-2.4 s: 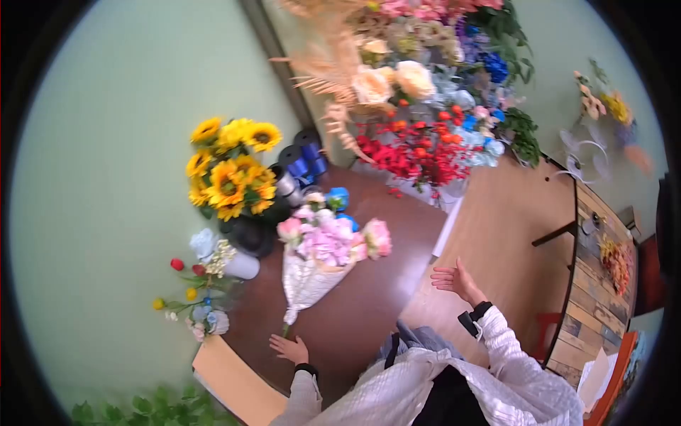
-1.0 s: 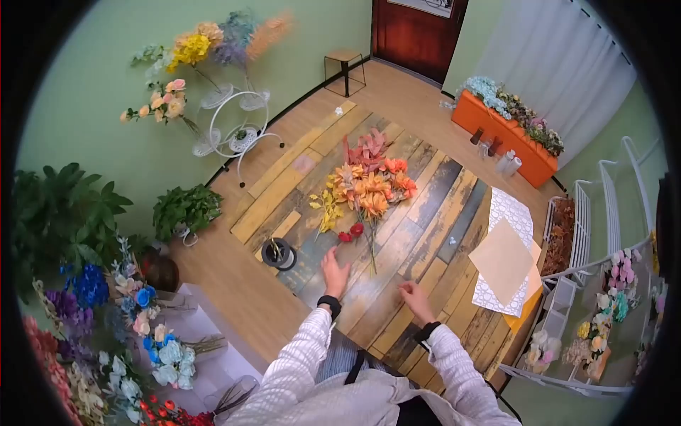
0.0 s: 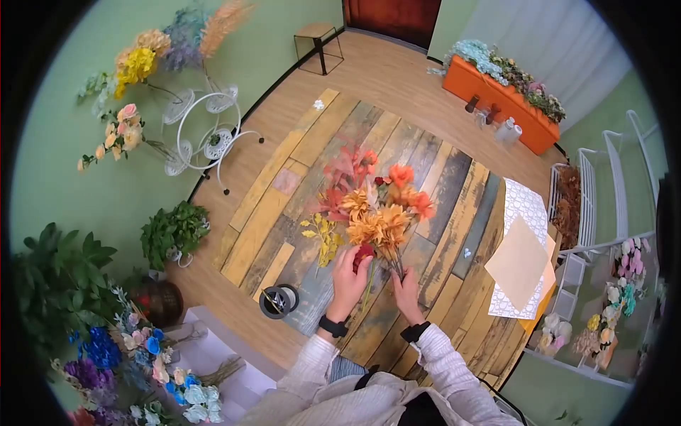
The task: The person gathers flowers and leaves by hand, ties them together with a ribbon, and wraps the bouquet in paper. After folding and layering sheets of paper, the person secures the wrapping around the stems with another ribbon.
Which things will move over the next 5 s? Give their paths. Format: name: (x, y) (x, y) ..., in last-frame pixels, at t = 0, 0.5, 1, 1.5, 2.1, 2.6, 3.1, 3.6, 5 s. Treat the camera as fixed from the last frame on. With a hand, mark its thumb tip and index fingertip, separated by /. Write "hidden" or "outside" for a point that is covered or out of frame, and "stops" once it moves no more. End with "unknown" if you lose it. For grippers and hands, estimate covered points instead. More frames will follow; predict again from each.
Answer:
bouquet of orange flowers: (383, 222) (390, 236) (426, 264) (459, 261) (469, 243) (435, 235) (453, 244) (472, 249) (480, 264)
red leaf branch: (344, 179) (344, 179) (344, 179) (344, 179) (344, 179) (374, 200) (356, 208) (392, 219) (389, 215)
dark red flower stem: (365, 251) (359, 280) (439, 290) (462, 314) (358, 202) (365, 206) (367, 215) (369, 224) (369, 224)
dark red flower stem: (359, 261) (350, 286) (437, 302) (459, 320) (338, 197) (348, 197) (349, 204) (351, 212) (351, 212)
stem with white buds and red bloom: hidden hidden hidden hidden hidden hidden (394, 234) (394, 234) (393, 251)
left hand: (367, 257)/(357, 247) (362, 282)/(356, 274) (387, 309)/(378, 282) (418, 286)/(419, 275) (367, 246)/(354, 247) (366, 247)/(361, 244) (376, 260)/(366, 261) (392, 267)/(387, 260) (392, 288)/(395, 284)
right hand: (394, 271)/(403, 269) (404, 292)/(415, 288) (412, 288)/(409, 283) (451, 287)/(442, 286) (454, 244)/(452, 243) (414, 273)/(426, 267) (435, 283)/(432, 284) (450, 281)/(447, 288) (444, 291)/(443, 289)

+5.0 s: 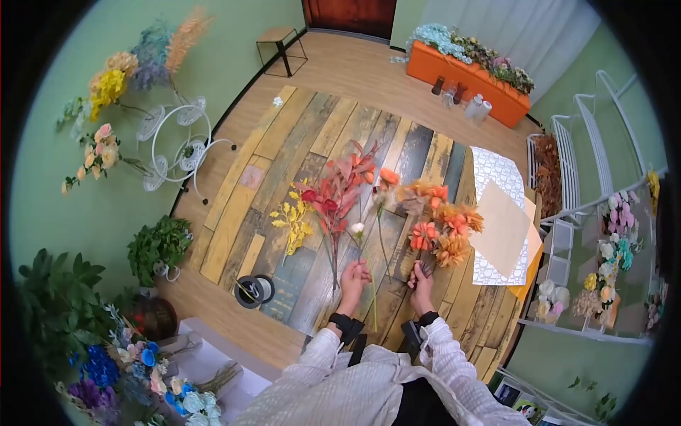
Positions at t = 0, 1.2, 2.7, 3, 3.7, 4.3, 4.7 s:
bouquet of orange flowers: (442, 226) (429, 249) (498, 241) (423, 222) (341, 271) (409, 317) (498, 343)
stem with white buds and red bloom: (356, 229) (375, 237) stops
left hand: (361, 267)/(364, 263) (322, 263)/(300, 252) (360, 239)/(374, 246) (401, 273)/(401, 269) (357, 324)/(351, 317) (407, 365)/(406, 362) (434, 396)/(440, 380)
right hand: (416, 264)/(415, 263) (417, 284)/(421, 299) (459, 273)/(451, 287) (414, 266)/(412, 272) (417, 283)/(416, 288) (413, 364)/(412, 356) (439, 390)/(442, 363)

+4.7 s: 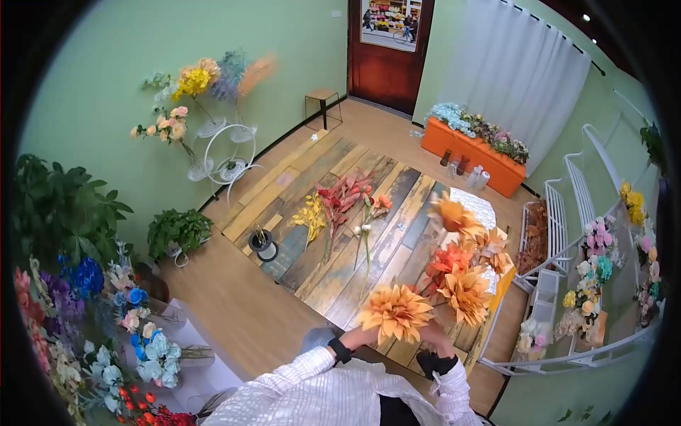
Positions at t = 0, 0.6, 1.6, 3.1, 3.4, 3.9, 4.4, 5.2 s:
bouquet of orange flowers: (447, 279) (421, 203) (407, 197) (392, 193) (409, 199) (407, 207) (419, 217) (412, 205)
red leaf branch: (343, 199) (343, 199) (343, 199) (343, 199) (343, 199) (339, 197) (347, 176) (367, 193)
yellow leaf sprig: (311, 216) (311, 216) (368, 204) (364, 215) (380, 221) (379, 230) (391, 240) (373, 226)
dark red flower stem: (335, 206) (335, 206) (335, 206) (370, 197) (389, 210) (384, 214) (398, 221) (391, 242)
left hand: (392, 331)/(398, 319) (359, 262)/(358, 246) (360, 234)/(361, 225) (359, 241)/(360, 242) (347, 233)/(341, 228) (322, 239)/(318, 238) (341, 237)/(342, 244) (347, 244)/(348, 241)
right hand: (396, 326)/(400, 300) (378, 240)/(376, 241) (374, 225)/(373, 227) (358, 225)/(366, 225) (376, 227)/(382, 227) (379, 237)/(383, 240) (383, 247)/(390, 248) (360, 244)/(364, 244)

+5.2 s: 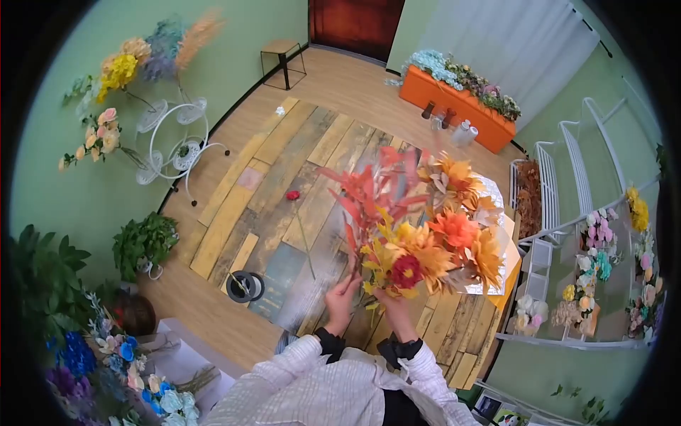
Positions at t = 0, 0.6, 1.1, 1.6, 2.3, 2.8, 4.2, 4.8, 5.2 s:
bouquet of orange flowers: (436, 234) (400, 203) (439, 222) (444, 229) (411, 215) (319, 193) (301, 200) (278, 200) (305, 196)
red leaf branch: (367, 202) (349, 192) (417, 193) (423, 200) (385, 179) (263, 175) (265, 190) (248, 194) (275, 190)
yellow leaf sprig: (383, 256) (371, 234) (419, 251) (430, 257) (395, 248) (318, 241) (316, 243) (298, 233) (329, 239)
dark red flower stem: (405, 271) (403, 225) (452, 233) (452, 242) (411, 242) (284, 229) (294, 226) (277, 205) (319, 225)
dark red flower stem: (293, 196) (293, 196) (291, 193) (383, 184) (372, 198) (256, 217) hidden hidden hidden
orange poppy stem: (370, 205) (370, 205) (370, 205) (370, 205) (370, 205) (370, 205) (370, 205) (410, 187) (349, 166)
left hand: (352, 282)/(352, 274) (350, 286)/(350, 275) (314, 264)/(306, 263) (369, 280)/(369, 277) (349, 285)/(355, 264) (327, 282)/(329, 266) (313, 262)/(313, 263) (307, 252)/(301, 256) (335, 266)/(329, 259)
right hand: (374, 292)/(376, 286) (362, 262)/(369, 255) (391, 264)/(400, 257) (393, 267)/(402, 260) (365, 264)/(365, 265) (314, 258)/(323, 240) (326, 265)/(330, 257) (360, 277)/(361, 281) (319, 287)/(322, 286)

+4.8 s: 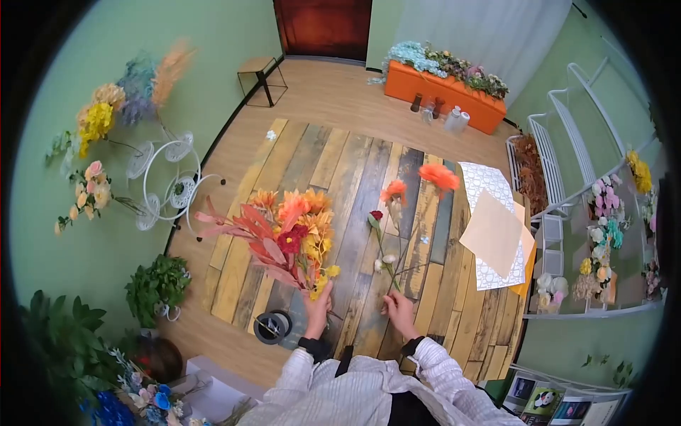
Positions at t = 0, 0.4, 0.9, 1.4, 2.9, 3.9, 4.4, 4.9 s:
bouquet of orange flowers: (289, 236) (317, 228) (303, 228) (329, 230) (315, 242) (375, 261) (403, 255) (397, 234)
red leaf branch: (257, 236) (286, 228) (263, 238) (280, 246) (255, 281) (332, 280) (377, 254) (370, 227)
yellow leaf sprig: (317, 266) (350, 268) (328, 271) hidden hidden hidden hidden (409, 278)
dark red flower stem: (289, 242) (337, 255) (305, 260) (328, 281) (325, 320) (372, 316) (392, 313) (390, 261)
orange poppy stem: (420, 197) (356, 188) (335, 194) (371, 195) (368, 190) (452, 256) (456, 248) (432, 210)
stem with white buds and red bloom: (384, 262) (384, 262) (385, 263) (414, 258) (397, 241) hidden hidden (429, 256)
left hand: (330, 284)/(324, 289) (361, 294)/(353, 288) (340, 288)/(336, 286) (358, 290)/(353, 287) (356, 297)/(351, 286) (369, 321)/(371, 313) (387, 319)/(392, 314) (409, 301)/(404, 308)
right hand: (386, 297)/(387, 301) (348, 317)/(351, 315) (397, 298)/(404, 296) (373, 287)/(377, 292) (363, 313)/(365, 286) (382, 316)/(381, 298) (383, 325)/(387, 301) (462, 292)/(470, 282)

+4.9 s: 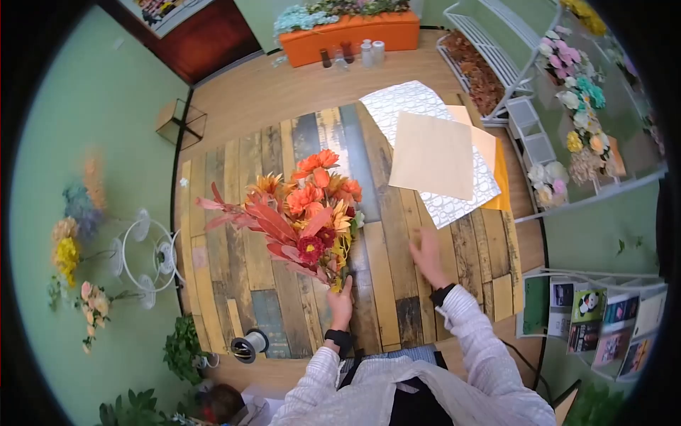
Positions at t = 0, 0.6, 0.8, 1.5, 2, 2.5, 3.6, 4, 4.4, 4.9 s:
bouquet of orange flowers: (303, 218) (277, 264) (269, 280) (169, 355) (165, 363) (170, 332) (167, 333) (152, 323) (155, 282) (280, 219)
red leaf branch: (271, 227) (243, 281) (239, 297) (141, 394) (151, 387) (156, 343) (155, 344) (139, 335) (140, 293) (244, 216)
yellow leaf sprig: (338, 256) (318, 289) (311, 301) (218, 372) (204, 372) (203, 352) (198, 347) (178, 336) (186, 303) (310, 247)
dark red flower stem: (310, 248) (280, 294) (274, 306) (181, 396) (182, 386) (186, 351) (180, 347) (152, 332) (150, 284) (277, 209)
dark red flower stem: hidden hidden hidden (186, 369) (182, 367) (187, 338) (181, 335) (156, 323) (161, 282) (294, 218)
orange poppy stem: (325, 176) (282, 218) (272, 231) (138, 298) (138, 318) (151, 292) (147, 294) (129, 286) (140, 237) (310, 167)
stem with white buds and red bloom: (358, 219) (329, 248) (321, 260) (210, 313) (189, 327) hidden hidden (175, 310) hidden hidden
beige paper sheet: (433, 155) (388, 209) (390, 242) (395, 253) stops
thin silver ribbon: hidden hidden hidden hidden hidden hidden (246, 344) (214, 353) (234, 323) (253, 346)
left hand: (349, 279)/(348, 287) (344, 306)/(341, 315) (337, 320)/(335, 328) (252, 375)/(256, 382) (226, 375)/(230, 382) (218, 367)/(222, 373) (214, 364)/(219, 368) (201, 354)/(205, 360) (214, 334)/(222, 347) (327, 312)/(319, 322)
right hand: (411, 244)/(417, 228) (396, 269)/(388, 258) (411, 303)/(402, 292) (365, 308)/(363, 305) (263, 344)/(259, 344) (250, 341)/(244, 340) (246, 341)/(249, 339) (214, 342)/(213, 340) (249, 313)/(252, 308) (312, 330)/(309, 324)

